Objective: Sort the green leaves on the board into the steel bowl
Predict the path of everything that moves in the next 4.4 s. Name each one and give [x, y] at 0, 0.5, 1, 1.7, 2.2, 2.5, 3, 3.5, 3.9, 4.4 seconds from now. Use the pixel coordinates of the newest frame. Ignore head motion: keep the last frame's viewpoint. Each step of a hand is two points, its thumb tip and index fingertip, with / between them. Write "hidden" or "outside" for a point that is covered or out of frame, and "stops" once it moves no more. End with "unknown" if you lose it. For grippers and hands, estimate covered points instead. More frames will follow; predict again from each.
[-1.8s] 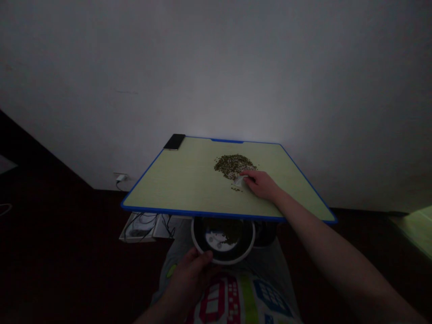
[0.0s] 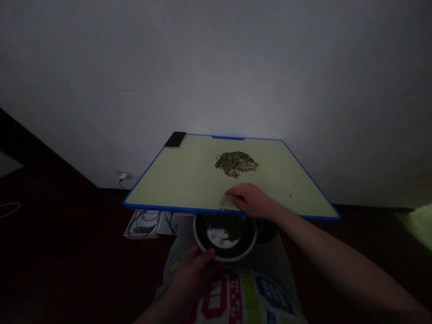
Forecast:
steel bowl with dark green leaves: [225, 234] [225, 234] [226, 234] [225, 235] [208, 227] [204, 228] [200, 222] stops
small clear plastic scraper: [228, 201] [230, 210] [245, 199] [257, 172] [252, 173] [249, 170] stops
left hand: [217, 249]/[218, 241] [218, 248]/[217, 240] [217, 249]/[217, 242] [218, 249]/[215, 241] [197, 242]/[196, 232] [195, 242]/[192, 235] [192, 233]/[190, 238] [185, 234]/[177, 245] [245, 237]/[245, 238] [245, 225]/[245, 225]
right hand: [232, 198]/[224, 195] [231, 207]/[223, 206] [249, 194]/[241, 192] [260, 171]/[257, 168] [253, 168]/[251, 166] stops

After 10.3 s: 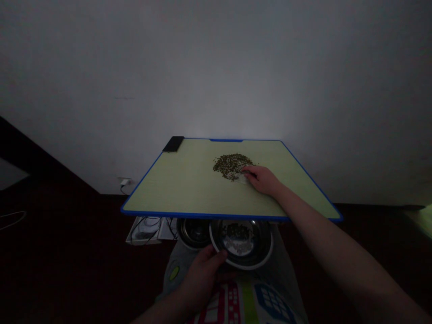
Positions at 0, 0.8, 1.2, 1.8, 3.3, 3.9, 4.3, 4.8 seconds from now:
steel bowl with pale scraps: [242, 240] [241, 240] [241, 240] [241, 240] [238, 237] [237, 236] [238, 236] [233, 234]
small clear plastic scraper: [243, 176] [242, 176] [239, 175] [239, 175] [234, 189] [231, 206] [234, 214] [224, 194]
right hand: [246, 174]/[240, 171] [245, 175]/[239, 172] [244, 175]/[237, 171] [243, 175]/[237, 172] [236, 187]/[230, 183] [234, 202]/[227, 199] [237, 210]/[230, 208] [228, 193]/[223, 190]

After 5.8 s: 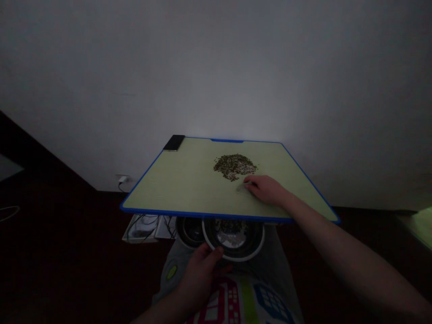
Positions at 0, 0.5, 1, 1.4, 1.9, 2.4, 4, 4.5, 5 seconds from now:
steel bowl with pale scraps: [234, 234] [236, 231] [240, 233] [241, 235] [254, 235] [260, 232] [265, 233] stops
small clear plastic scraper: [243, 187] [246, 174] [243, 170] [245, 173] [243, 176] [245, 176] [241, 177] stops
left hand: [224, 247]/[224, 242] [224, 247]/[224, 242] [226, 247]/[224, 242] [226, 247]/[226, 242] [240, 243]/[239, 239] [246, 234]/[247, 232] [189, 248]/[182, 256] [184, 237]/[186, 234] unknown
right hand: [247, 184]/[243, 183] [252, 172]/[246, 169] [249, 171]/[244, 168] [249, 171]/[243, 168] [250, 172]/[243, 170] [249, 173]/[244, 170] [246, 174]/[241, 171] [243, 174]/[238, 172] [241, 173]/[237, 171]

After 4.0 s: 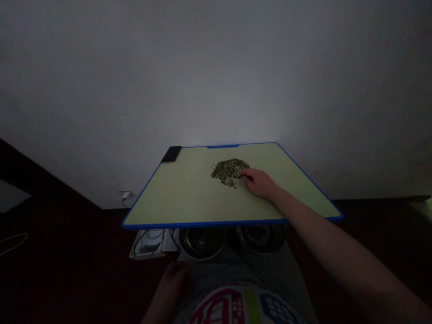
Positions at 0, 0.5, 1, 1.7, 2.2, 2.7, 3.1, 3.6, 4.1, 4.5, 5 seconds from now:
steel bowl with dark green leaves: [203, 239] [203, 239] [208, 241] [216, 245] [222, 248] stops
small clear plastic scraper: [239, 181] [238, 182] [237, 181] [232, 190] [234, 193] [229, 204] [226, 213] [223, 217] [228, 192] [242, 183] [241, 178]
left hand: [194, 260]/[188, 269] [189, 249]/[191, 245] unknown
right hand: [244, 178]/[239, 175] [241, 178]/[236, 176] [239, 177]/[234, 175] [235, 188]/[234, 187] [238, 190]/[237, 188] [234, 200]/[232, 200] [231, 211]/[230, 212] [228, 214]/[224, 213] [232, 192]/[231, 190] [247, 181]/[244, 179] [247, 174]/[244, 173]

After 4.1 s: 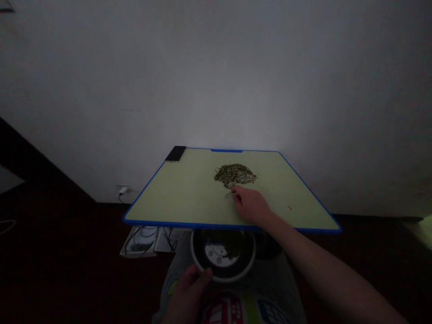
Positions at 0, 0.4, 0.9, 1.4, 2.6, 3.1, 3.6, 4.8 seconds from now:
small clear plastic scraper: [230, 196] [244, 188] stops
right hand: [234, 196]/[232, 195] [249, 187]/[246, 184] [249, 180]/[246, 178] [250, 182]/[245, 180] stops

